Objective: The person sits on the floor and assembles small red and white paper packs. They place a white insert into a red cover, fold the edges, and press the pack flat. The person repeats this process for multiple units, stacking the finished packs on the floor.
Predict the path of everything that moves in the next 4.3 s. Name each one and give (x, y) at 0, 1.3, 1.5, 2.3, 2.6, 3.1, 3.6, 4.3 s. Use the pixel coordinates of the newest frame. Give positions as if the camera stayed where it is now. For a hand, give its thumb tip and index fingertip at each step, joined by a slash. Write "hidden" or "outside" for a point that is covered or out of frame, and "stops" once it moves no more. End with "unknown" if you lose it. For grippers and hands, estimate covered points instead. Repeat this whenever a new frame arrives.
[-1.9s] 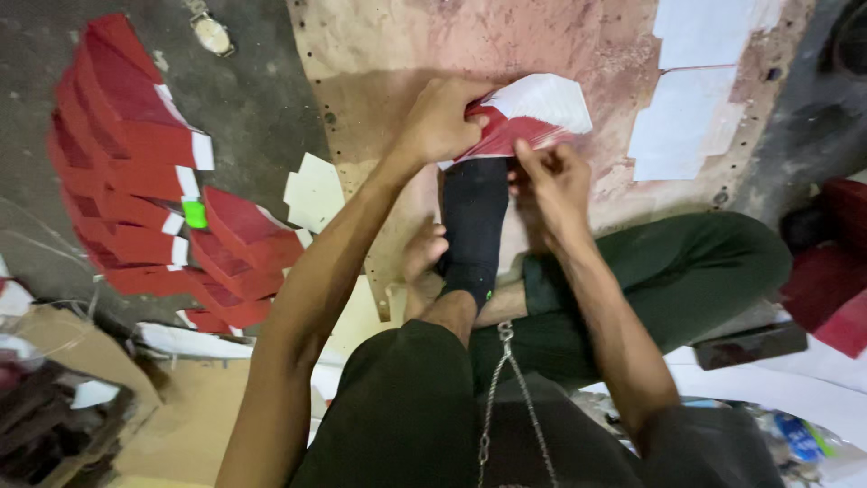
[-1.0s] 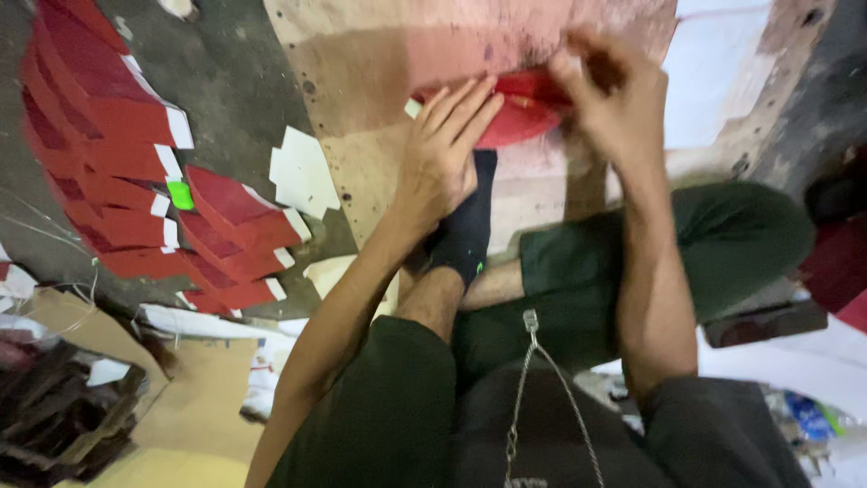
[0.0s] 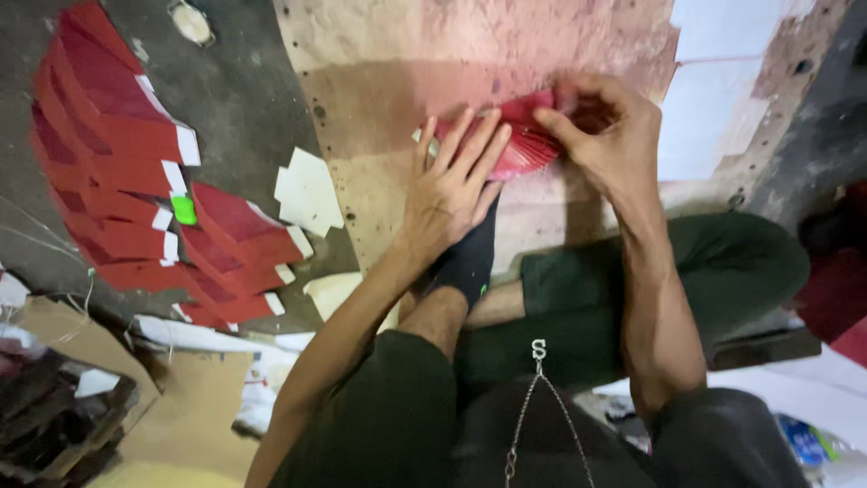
red and white paper cover bundle: (509, 136) (510, 116) (505, 116) (507, 130) (510, 132) (507, 130) (509, 122) (499, 110)
left hand: (510, 171)/(512, 111) (499, 169)/(504, 112) (502, 173)/(505, 115) (506, 174)/(503, 115) (503, 174)/(505, 117) (504, 170)/(503, 113) (495, 178)/(490, 120) (501, 169)/(488, 106)
right hand: (547, 107)/(565, 80) (540, 104)/(564, 75) (538, 106)/(557, 71) (556, 94)/(564, 76) (536, 109)/(558, 73) (534, 110)/(555, 84) (552, 84)/(562, 76) (540, 81)/(554, 67)

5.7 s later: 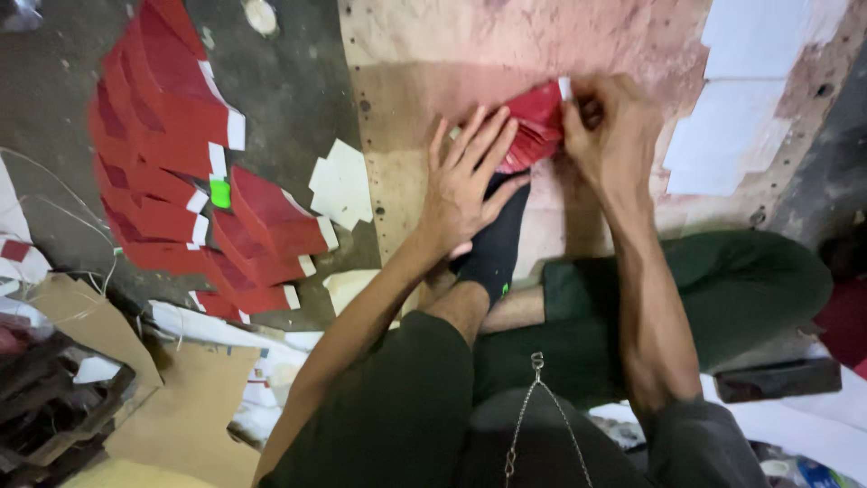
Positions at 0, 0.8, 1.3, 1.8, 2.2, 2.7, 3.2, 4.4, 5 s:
red and white paper cover bundle: (522, 127) (513, 115) (513, 121) (512, 126) (520, 124) (512, 117) (522, 122) (507, 119) (506, 119)
left hand: (521, 177)/(508, 120) (517, 177)/(507, 124) (511, 176)/(503, 127) (510, 171)/(506, 124) (507, 169)/(499, 116) (515, 169)/(498, 113) (511, 161)/(498, 107) (504, 168)/(489, 113) (507, 166)/(491, 112)
right hand: (566, 97)/(574, 82) (533, 114)/(550, 80) (533, 112)/(550, 78) (519, 120)/(540, 80) (545, 91)/(564, 54) (538, 82)/(541, 62) (549, 98)/(551, 75) (522, 101)/(533, 71) (527, 92)/(528, 77)

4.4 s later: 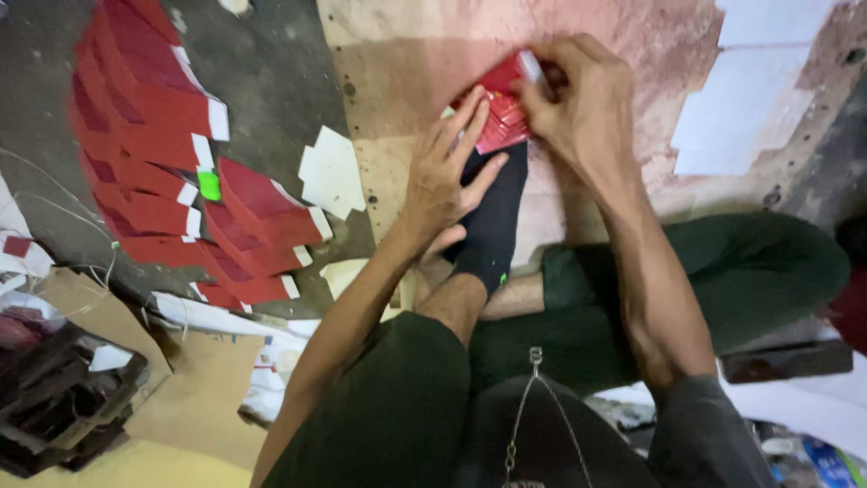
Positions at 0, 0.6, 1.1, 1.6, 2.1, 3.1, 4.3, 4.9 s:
red and white paper cover bundle: (501, 106) (500, 104) (496, 105) (494, 101) (493, 105) (492, 100) (528, 92) (504, 137)
left hand: (500, 159)/(481, 100) (503, 157)/(483, 100) (496, 154)/(475, 100) (501, 155)/(480, 104) (494, 148)/(468, 98) (490, 153)/(467, 106) (509, 170)/(511, 108) (557, 201)/(556, 143)
right hand: (517, 85)/(529, 50) (522, 75)/(523, 58) (519, 77)/(521, 57) (523, 67)/(525, 44) (508, 79)/(511, 53) (517, 80)/(515, 58) (528, 131)/(529, 92) (589, 121)/(595, 94)

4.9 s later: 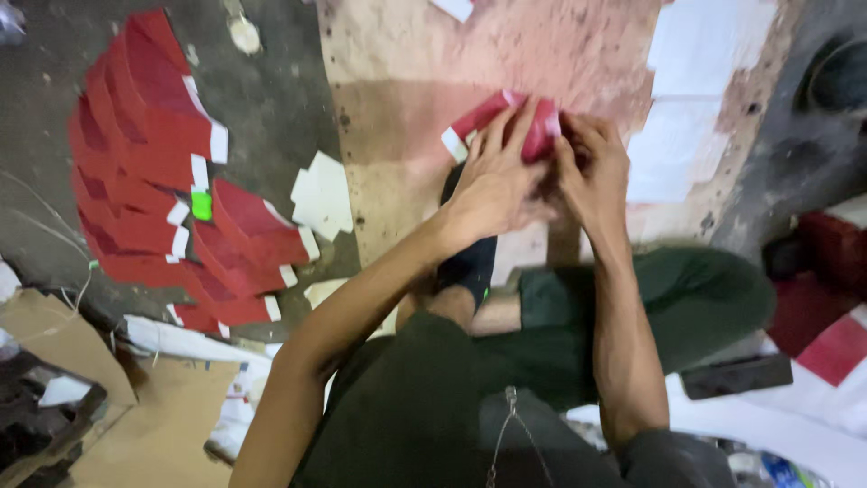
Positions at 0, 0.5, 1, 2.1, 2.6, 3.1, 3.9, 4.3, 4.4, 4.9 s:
red and white paper cover bundle: (455, 7) outside outside (519, 164) (532, 141) (534, 154) (528, 153) (508, 157) (520, 167) (522, 178)
left hand: (542, 206)/(541, 158) outside outside (497, 183)/(498, 155) (485, 152)/(504, 120) (486, 162)/(516, 135) (497, 191)/(511, 150) (498, 192)/(507, 147) (504, 195)/(510, 150) (501, 216)/(507, 173)
right hand: (567, 143)/(572, 122) (600, 100)/(619, 77) (608, 112)/(619, 95) (518, 180)/(535, 196) (522, 159)/(537, 161) (648, 149)/(656, 131) (564, 133)/(585, 113) (543, 142)/(555, 127) (546, 138)/(559, 131) (551, 155)/(568, 145)

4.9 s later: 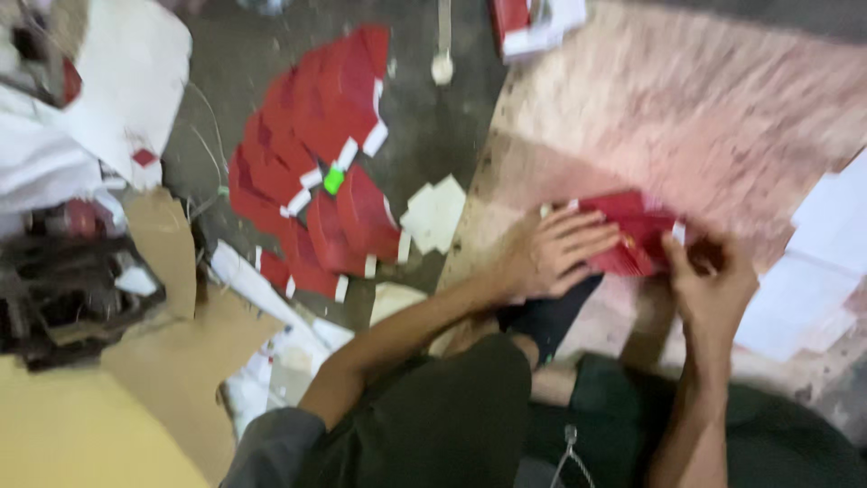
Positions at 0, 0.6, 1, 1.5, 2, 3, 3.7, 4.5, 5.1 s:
red and white paper cover bundle: (627, 244) (643, 213) (649, 231) (643, 216) (644, 227) (636, 220) (627, 208) (629, 219) (632, 206)
left hand: (596, 271)/(620, 234) (603, 259)/(633, 221) (624, 243)/(655, 201) (616, 251)/(642, 214) (612, 253)/(637, 212) (606, 255)/(629, 212) (605, 257)/(625, 216) (601, 245)/(622, 199) (596, 247)/(616, 201)
right hand: (667, 233)/(688, 230) (666, 231)/(700, 223) (673, 229)/(692, 223) (675, 211)/(705, 200) (679, 222)/(705, 211) (670, 223)/(696, 210) (658, 210)/(686, 196) stops

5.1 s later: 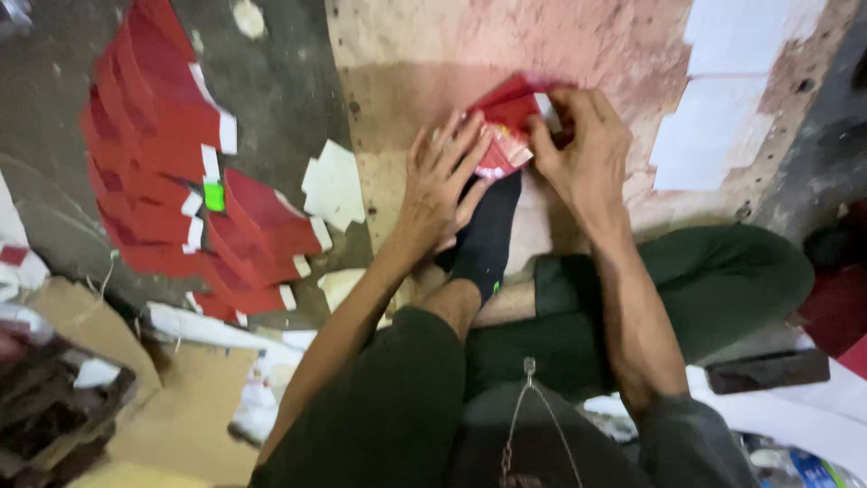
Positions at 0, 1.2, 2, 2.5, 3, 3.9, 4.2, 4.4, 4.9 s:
red and white paper cover bundle: (504, 138) (501, 145) (493, 146) (492, 133) (486, 133) (478, 138) (479, 132) (473, 146) (477, 139)
left hand: (491, 191)/(487, 139) (486, 182)/(476, 128) (486, 188)/(472, 132) (490, 191)/(476, 135) (481, 188)/(463, 133) (475, 182)/(461, 135) (474, 179)/(457, 131) (472, 180)/(451, 130) (465, 180)/(456, 143)
right hand: (527, 128)/(544, 109) (521, 133)/(534, 113) (510, 136)/(525, 116) (499, 132)/(512, 105) (494, 135)/(506, 110) (492, 131)/(499, 106) (487, 129)/(497, 101) (477, 139)/(489, 119) (481, 128)/(490, 106)

